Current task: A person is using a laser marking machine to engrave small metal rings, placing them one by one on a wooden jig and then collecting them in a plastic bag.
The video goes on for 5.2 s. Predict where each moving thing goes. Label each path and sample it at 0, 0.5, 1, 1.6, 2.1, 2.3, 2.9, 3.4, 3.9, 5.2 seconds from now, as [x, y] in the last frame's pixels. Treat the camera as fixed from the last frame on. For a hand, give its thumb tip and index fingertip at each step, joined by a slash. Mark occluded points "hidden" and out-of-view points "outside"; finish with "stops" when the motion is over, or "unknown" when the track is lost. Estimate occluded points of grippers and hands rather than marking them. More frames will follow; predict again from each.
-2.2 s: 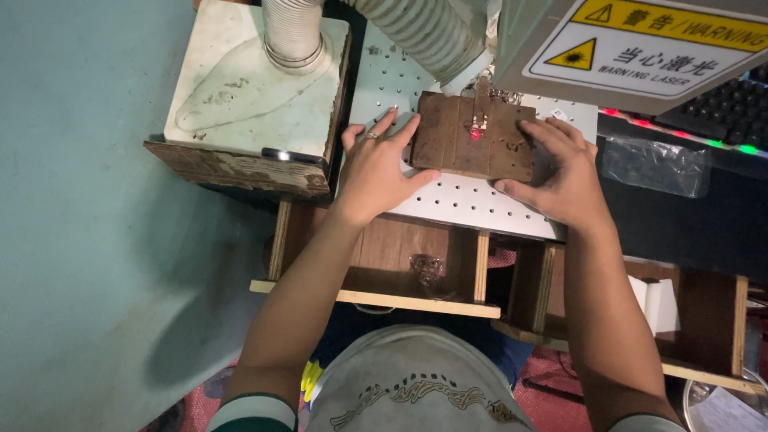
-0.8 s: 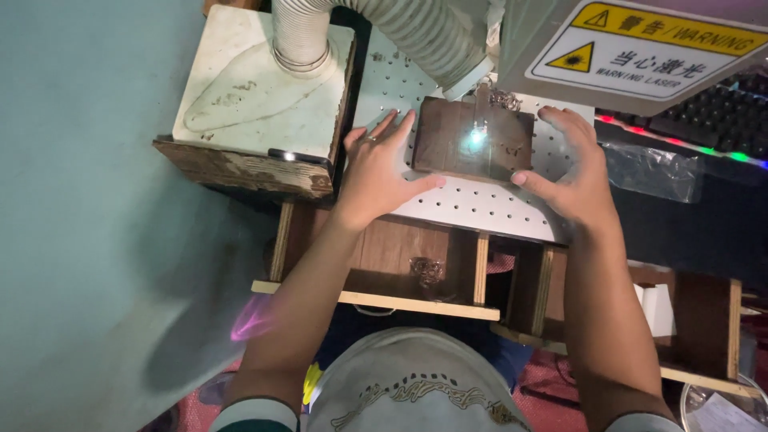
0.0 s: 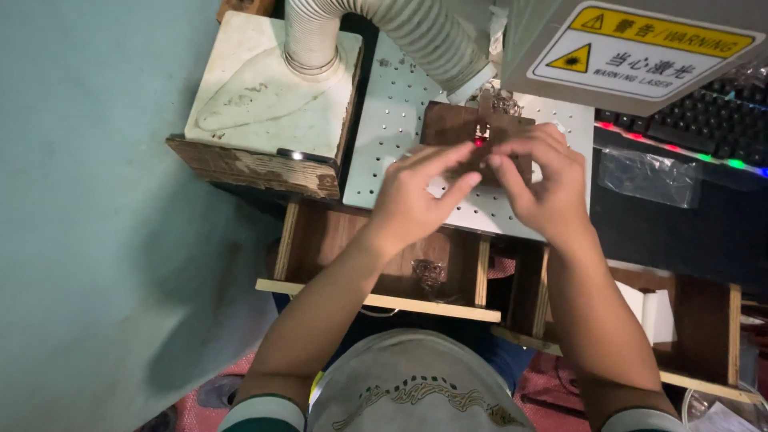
brown wooden jig block: [476, 138] [476, 138] [476, 138] [476, 145] [438, 178] stops
single small metal ring: [481, 143] [542, 245] [535, 239] hidden hidden hidden hidden hidden hidden hidden
small clear plastic bag: [649, 178] [649, 178] [649, 178] [649, 178] [629, 189] [650, 180] [516, 238] [519, 253] [499, 258] [490, 255]
left hand: [476, 180]/[474, 151] [525, 247]/[533, 234] [523, 246]/[531, 233] [474, 183]/[477, 154] [421, 216]/[433, 191] [428, 221]/[429, 193] [507, 238]/[501, 211] [493, 259]/[487, 252] [481, 272]/[479, 253] [504, 301]/[455, 231]
right hand: [489, 156]/[490, 155] [547, 246]/[602, 230] [530, 246]/[550, 239] [540, 102]/[536, 101] [643, 201]/[650, 193] [660, 210]/[662, 207] [513, 248]/[537, 205] [531, 290]/[556, 247] [524, 272]/[526, 255] [531, 275]/[521, 254]

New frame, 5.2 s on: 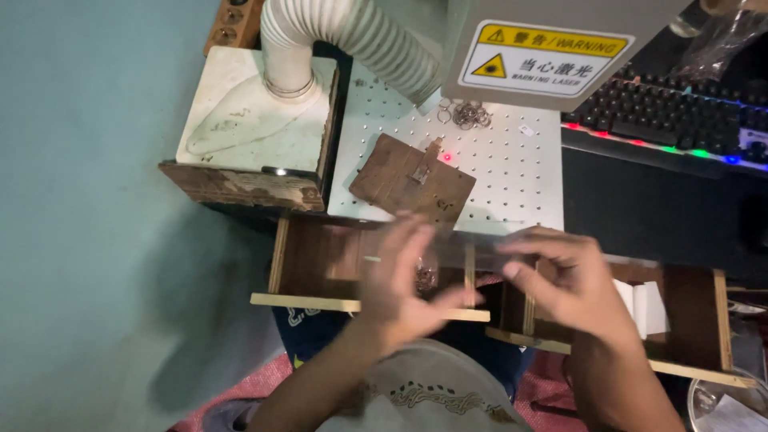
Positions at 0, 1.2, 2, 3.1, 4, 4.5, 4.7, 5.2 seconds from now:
small clear plastic bag: [462, 250] [434, 249] [431, 256] [431, 236] [468, 189] [467, 187] [466, 186] [470, 180]
bunch of small metal rings: [468, 114] [468, 114] [468, 114] [496, 155] [505, 152] [489, 170] [487, 170] [484, 161]
left hand: [481, 294]/[430, 230] [450, 259]/[435, 223] [451, 271]/[438, 232] [454, 256]/[439, 214] [490, 207]/[475, 156] [480, 204]/[464, 144] [482, 203]/[466, 145] [490, 197]/[481, 163]
right hand: [505, 268]/[496, 250] [447, 121]/[451, 107] [518, 141]/[514, 127] [487, 152]/[478, 141] [507, 142]/[522, 118] [498, 172]/[493, 171] [499, 174]/[494, 168] [496, 179]/[495, 159]

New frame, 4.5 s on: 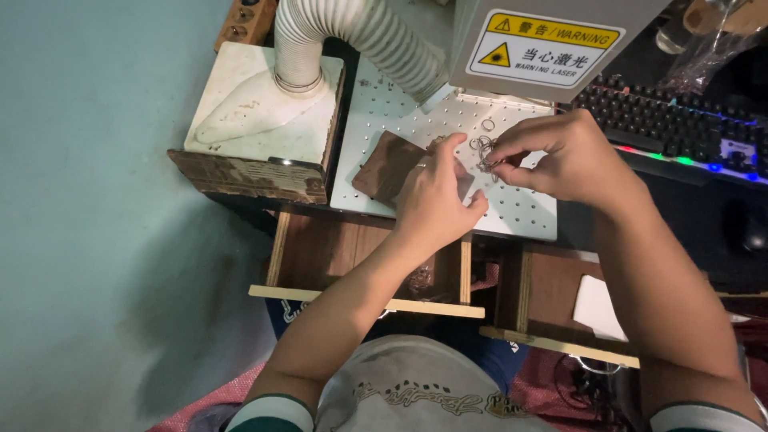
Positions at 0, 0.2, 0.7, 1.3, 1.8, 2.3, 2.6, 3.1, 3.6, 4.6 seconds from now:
bunch of small metal rings: [487, 158] [486, 160] [482, 154] [483, 160] [482, 150] [485, 148] [487, 146] [490, 144] stops
left hand: [477, 197]/[462, 139] [479, 196]/[464, 140] [486, 190]/[478, 158] [483, 186]/[480, 156] [482, 190]/[481, 162] [487, 186]/[478, 157] [482, 184]/[483, 155] [487, 194]/[485, 152] [487, 206]/[469, 161] [477, 205]/[467, 162]
right hand: [495, 164]/[490, 162] [495, 166]/[491, 160] [492, 172]/[491, 153] [498, 178]/[489, 164] [496, 178]/[485, 159] [476, 171]/[477, 156] [493, 159]/[479, 157] [484, 182]/[483, 176] [509, 159]/[520, 146] [515, 161]/[522, 155]

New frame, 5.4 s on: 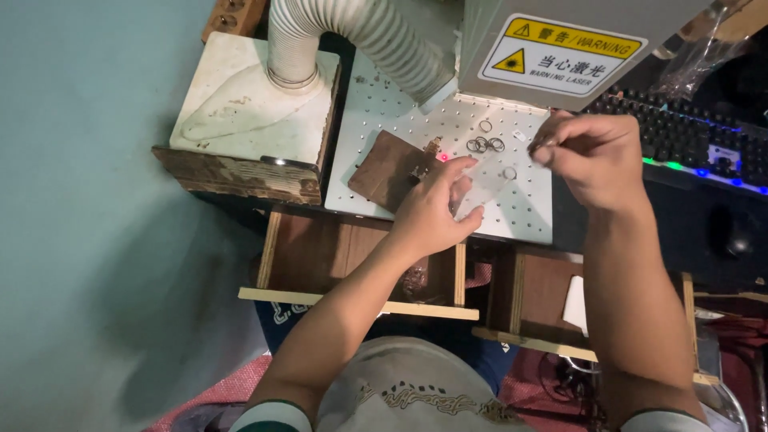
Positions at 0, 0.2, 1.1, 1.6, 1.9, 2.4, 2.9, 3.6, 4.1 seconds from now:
small clear plastic bag: [478, 188] [475, 185] [464, 183] [471, 179] [461, 180] [460, 175] [459, 177] [455, 179] [453, 177]
bunch of small metal rings: [488, 145] [493, 150] [486, 143] [481, 140] [480, 142] [467, 139] [468, 134] [448, 194] [446, 194]
left hand: [478, 212]/[472, 165] [474, 210]/[466, 166] [472, 209]/[465, 160] [473, 210]/[465, 165] [472, 207]/[465, 166] [469, 205]/[463, 164] [469, 204]/[464, 164] [465, 200]/[459, 163] [463, 202]/[458, 163]
right hand: [533, 155]/[545, 148] [505, 166]/[511, 161] [527, 170]/[521, 157] [506, 146]/[497, 139] [502, 142]/[497, 133] [484, 153]/[467, 136] [483, 145]/[475, 135] [476, 143]/[477, 131] [475, 144]/[466, 130]

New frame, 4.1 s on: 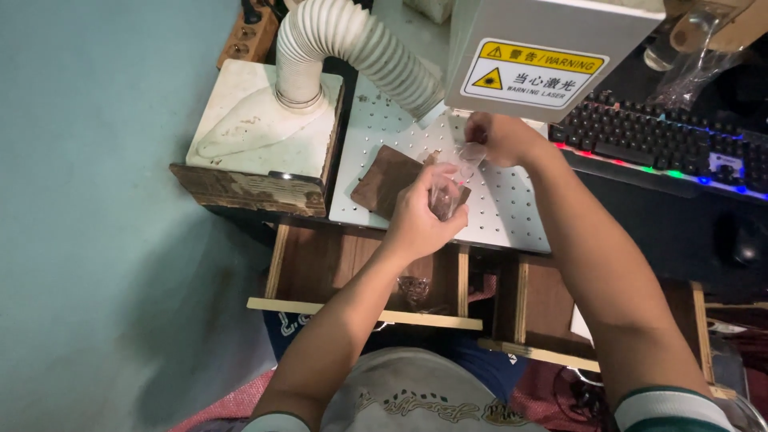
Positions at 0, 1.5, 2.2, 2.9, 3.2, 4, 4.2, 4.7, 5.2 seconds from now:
small clear plastic bag: [451, 188] [470, 195] [466, 198] [467, 205] [470, 199] [467, 203] [468, 216] [419, 293] [406, 278]
bunch of small metal rings: [443, 204] [455, 206] [455, 206] [458, 208] [454, 208] [459, 209] [461, 224] hidden hidden
left hand: [462, 212]/[456, 175] [485, 228]/[463, 174] [486, 227]/[468, 178] [490, 228]/[465, 174] [478, 217]/[459, 177] [481, 219]/[465, 177] [475, 232]/[472, 202] [415, 300]/[416, 283] [397, 291]/[404, 283]
right hand: [475, 157]/[466, 144] [502, 181]/[509, 169] [492, 202]/[494, 177] [470, 209]/[482, 168] [522, 142]/[528, 130] [509, 173]/[500, 164] [508, 239]/[490, 190] [436, 298]/[439, 300] [440, 317]/[444, 305]

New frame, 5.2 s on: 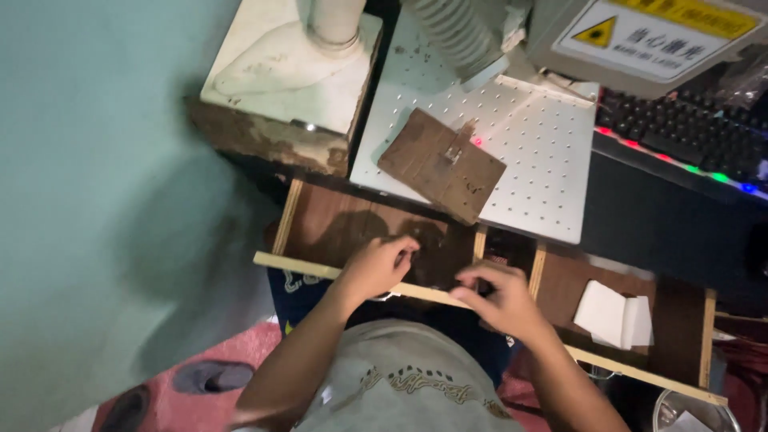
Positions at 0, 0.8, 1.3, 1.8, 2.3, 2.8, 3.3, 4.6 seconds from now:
small clear plastic bag: [420, 248] [449, 233] [464, 225] [502, 223] stops
bunch of small metal rings: hidden [442, 227] [455, 228] [471, 228] stops
long clear plastic bag: hidden [765, 37] outside outside [759, 176] [696, 201] [662, 172] [718, 175]
bunch of small metal rings: hidden hidden hidden [700, 166] [676, 212] [597, 242] [608, 221] [649, 193]
left hand: [407, 261]/[415, 253] [404, 246]/[403, 239] [401, 247]/[400, 246] [456, 202]/[459, 186] [472, 197]/[465, 178] [583, 266]/[568, 201] [615, 241]/[615, 194] [637, 220]/[646, 174]
right hand: [451, 292]/[456, 280] [638, 16]/[620, 46] outside [741, 177]/[739, 140] [758, 199]/[715, 151] [657, 237]/[642, 154] [643, 205]/[640, 196] [744, 185]/[726, 153]

